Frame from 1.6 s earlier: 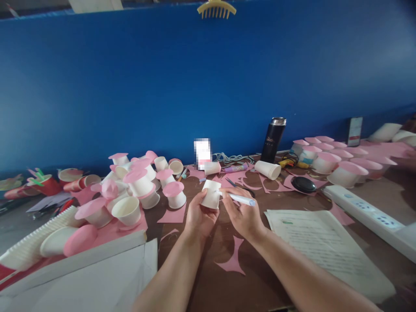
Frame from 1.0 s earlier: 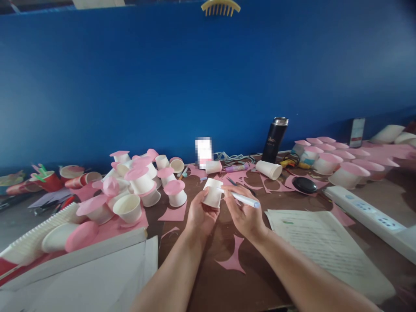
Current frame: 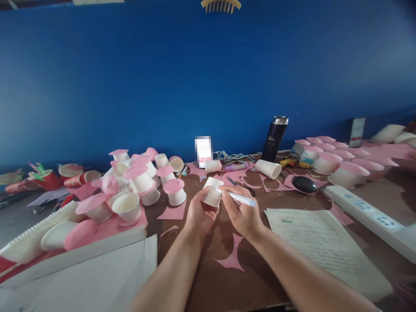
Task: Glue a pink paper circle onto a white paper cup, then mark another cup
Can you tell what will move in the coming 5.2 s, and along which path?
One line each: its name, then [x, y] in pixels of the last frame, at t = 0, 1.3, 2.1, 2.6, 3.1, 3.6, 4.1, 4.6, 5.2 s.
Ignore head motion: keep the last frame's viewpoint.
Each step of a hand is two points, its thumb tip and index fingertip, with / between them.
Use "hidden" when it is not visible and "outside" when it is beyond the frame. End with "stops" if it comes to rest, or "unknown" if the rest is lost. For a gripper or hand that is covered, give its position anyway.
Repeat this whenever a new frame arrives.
white marker with blue end: [240, 198] [246, 196] [242, 197] [241, 197] [245, 195] [245, 195] [244, 195] [247, 195] [236, 191]
right hand: [225, 194]/[220, 190] [229, 190]/[225, 184] [227, 192]/[222, 189] [226, 194]/[221, 190] [230, 190]/[225, 186] [229, 190]/[224, 187] [229, 190]/[224, 188] [232, 189]/[227, 180] [227, 188]/[229, 176]

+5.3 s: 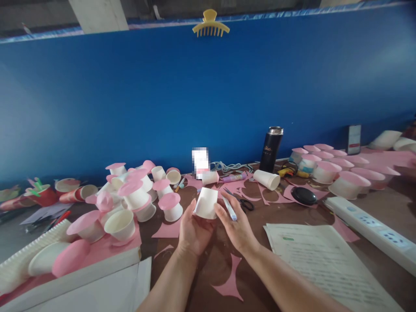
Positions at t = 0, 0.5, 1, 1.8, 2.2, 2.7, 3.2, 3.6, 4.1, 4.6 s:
white paper cup: [206, 203] [214, 194] stops
white marker with blue end: [229, 208] [229, 208] [236, 205] [233, 216] [232, 215] [233, 214] [236, 213] stops
left hand: [197, 200]/[205, 197] [215, 207]/[218, 204] [210, 204]/[212, 205] [214, 206]/[217, 206] [215, 206]/[218, 208] [214, 207]/[218, 211] [213, 206]/[217, 208] [212, 205]/[215, 205] [210, 205]/[212, 205] [207, 205]/[208, 206]
right hand: [218, 207]/[221, 193] [218, 202]/[216, 197] [227, 200]/[229, 187] [220, 211]/[216, 207] stops

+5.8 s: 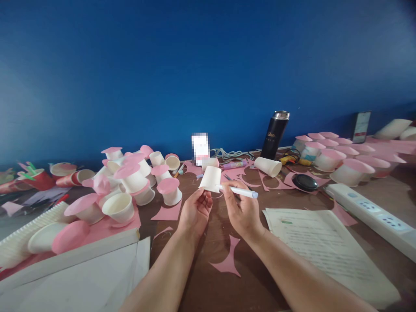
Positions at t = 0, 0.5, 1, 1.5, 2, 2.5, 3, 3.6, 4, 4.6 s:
left hand: [203, 190]/[203, 189] [203, 190]/[202, 189] [202, 189]/[201, 189] [201, 189]/[199, 190] [202, 189]/[199, 190] [202, 189]/[200, 190] [201, 189]/[199, 190] [205, 190]/[204, 190] [215, 191]/[215, 189] [205, 189]/[207, 189]
right hand: [227, 188]/[223, 187] [224, 189]/[221, 187] [225, 189]/[222, 188] [226, 188]/[222, 186] [226, 189]/[222, 187] [225, 189]/[221, 186] [224, 189]/[221, 188] [225, 181]/[223, 180] [225, 182]/[226, 179] [223, 191]/[218, 185]

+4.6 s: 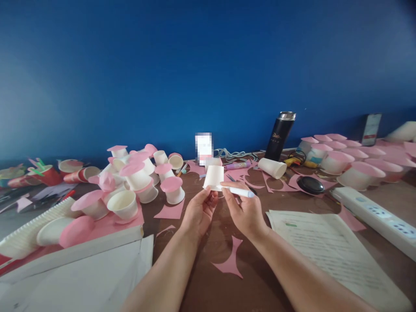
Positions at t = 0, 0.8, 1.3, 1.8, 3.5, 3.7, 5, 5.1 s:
white marker with blue end: [239, 192] [238, 192] [240, 192] [240, 192] [250, 185] [243, 187] stops
left hand: [209, 189]/[210, 189] [205, 189]/[205, 188] [207, 190]/[207, 189] [204, 188]/[204, 189] [217, 191]/[217, 192] stops
right hand: [226, 191]/[222, 185] [225, 191]/[221, 185] [225, 191]/[221, 186] [225, 191]/[220, 187] [242, 179]/[242, 170] [228, 187]/[224, 186] [229, 188]/[225, 189] [229, 188]/[225, 189]

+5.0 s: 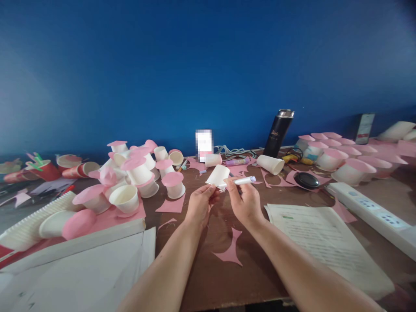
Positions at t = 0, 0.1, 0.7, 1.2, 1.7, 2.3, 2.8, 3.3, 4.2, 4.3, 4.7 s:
left hand: [218, 185]/[217, 186] [218, 184]/[217, 187] [213, 185]/[213, 185] [214, 185]/[214, 186] [212, 185]/[213, 185] [208, 184]/[209, 187] [210, 184]/[211, 186] [210, 184]/[211, 186] [210, 183]/[211, 183] stops
right hand: [230, 181]/[226, 183] [230, 182]/[226, 183] [233, 181]/[228, 179] [228, 183]/[225, 183] [227, 183]/[224, 183] [231, 181]/[227, 181] [230, 183]/[226, 181] [229, 182]/[227, 182] [229, 177]/[231, 175] [228, 177]/[230, 177] [229, 177]/[230, 178]

